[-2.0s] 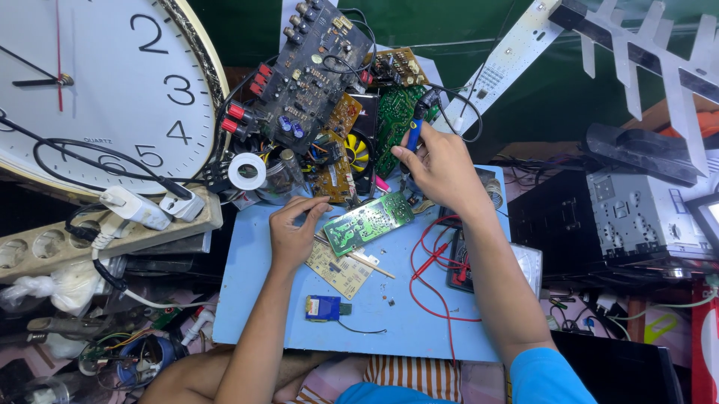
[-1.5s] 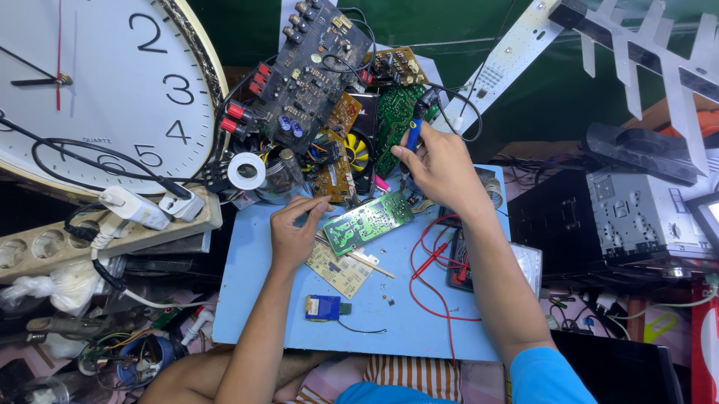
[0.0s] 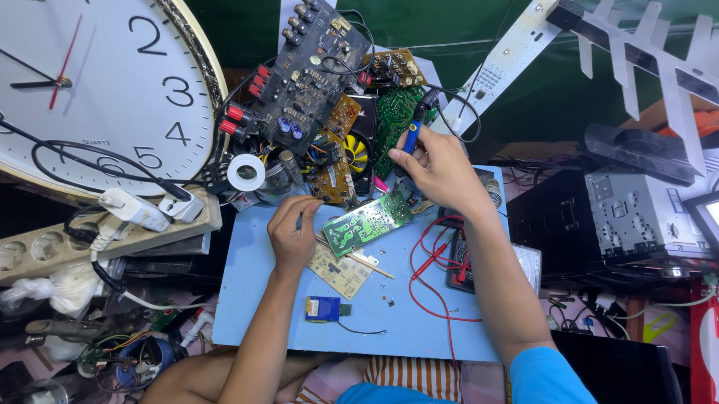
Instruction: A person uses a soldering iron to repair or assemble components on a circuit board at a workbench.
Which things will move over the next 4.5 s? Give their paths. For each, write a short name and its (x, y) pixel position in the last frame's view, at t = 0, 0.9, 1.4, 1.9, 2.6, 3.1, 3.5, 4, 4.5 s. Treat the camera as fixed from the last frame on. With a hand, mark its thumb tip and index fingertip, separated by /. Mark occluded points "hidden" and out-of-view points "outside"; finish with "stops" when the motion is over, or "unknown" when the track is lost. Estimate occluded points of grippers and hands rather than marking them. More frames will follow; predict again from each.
blue-handled soldering iron: (411, 138) (410, 138) (409, 139) (409, 138) (403, 141) (404, 145) (407, 147) (408, 151) (411, 154)
left hand: (313, 198)/(323, 201) (309, 202)/(324, 193) (310, 200)/(323, 194) (361, 229)/(343, 213) (364, 248)/(347, 215) stops
right hand: (395, 152)/(399, 152) (393, 153)/(399, 152) (393, 153)/(399, 152) (391, 154)/(397, 153) (391, 158)/(397, 157) (391, 166)/(395, 162) (393, 164)/(401, 159) (393, 171)/(398, 166) (395, 175)/(403, 168)

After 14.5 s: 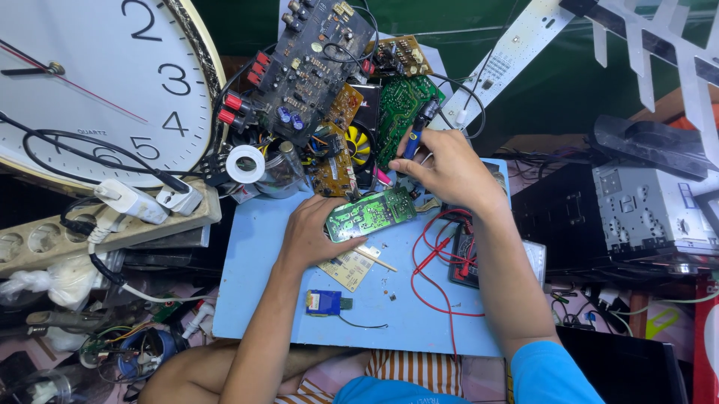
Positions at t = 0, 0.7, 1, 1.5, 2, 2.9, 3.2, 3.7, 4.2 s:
left hand: (362, 240)/(347, 207) (363, 240)/(348, 206) (363, 240)/(348, 206) (362, 240)/(347, 206) (365, 239)/(348, 205) (367, 234)/(351, 181) stops
right hand: (395, 166)/(397, 158) (396, 165)/(398, 153) (394, 165)/(401, 144) (401, 159)/(404, 146) stops

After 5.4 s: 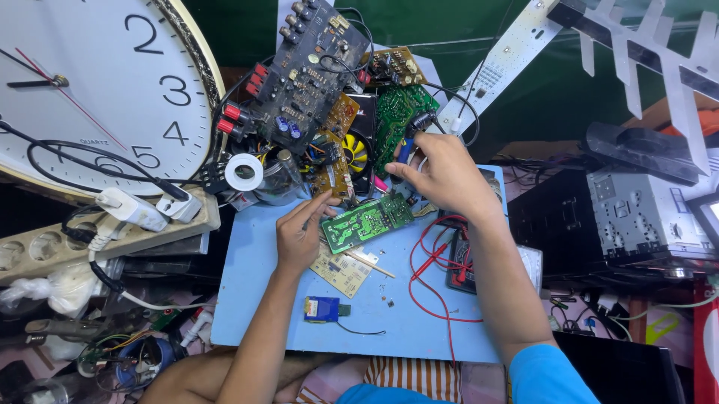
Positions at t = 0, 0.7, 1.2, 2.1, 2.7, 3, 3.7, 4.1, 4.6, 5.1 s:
left hand: (319, 205)/(329, 189) (313, 202)/(333, 198) (319, 202)/(333, 204) (313, 200)/(327, 205) (308, 199)/(326, 196) (309, 201)/(326, 200) (320, 201)/(328, 206) (357, 227)/(342, 212) (369, 253)/(347, 212) (367, 245)/(350, 215)

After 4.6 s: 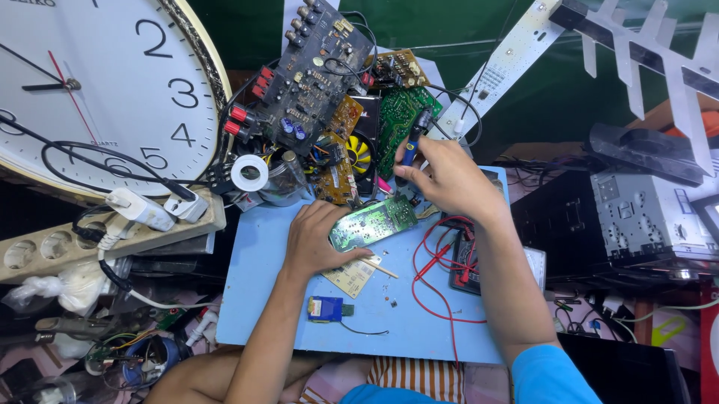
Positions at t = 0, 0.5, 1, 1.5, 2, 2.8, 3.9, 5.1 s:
left hand: (372, 253)/(351, 213) (370, 246)/(354, 215) (369, 245)/(354, 215) (370, 245)/(354, 215) (370, 246)/(354, 216) (370, 247)/(354, 215) (371, 248)/(353, 214) (342, 211)/(348, 205)
right hand: (395, 171)/(397, 161) (406, 173)/(412, 166) (402, 169)/(407, 163) (406, 169)/(409, 163) (408, 168)/(410, 163) (409, 170)/(414, 163) (400, 171)/(404, 162) (401, 171)/(405, 163)

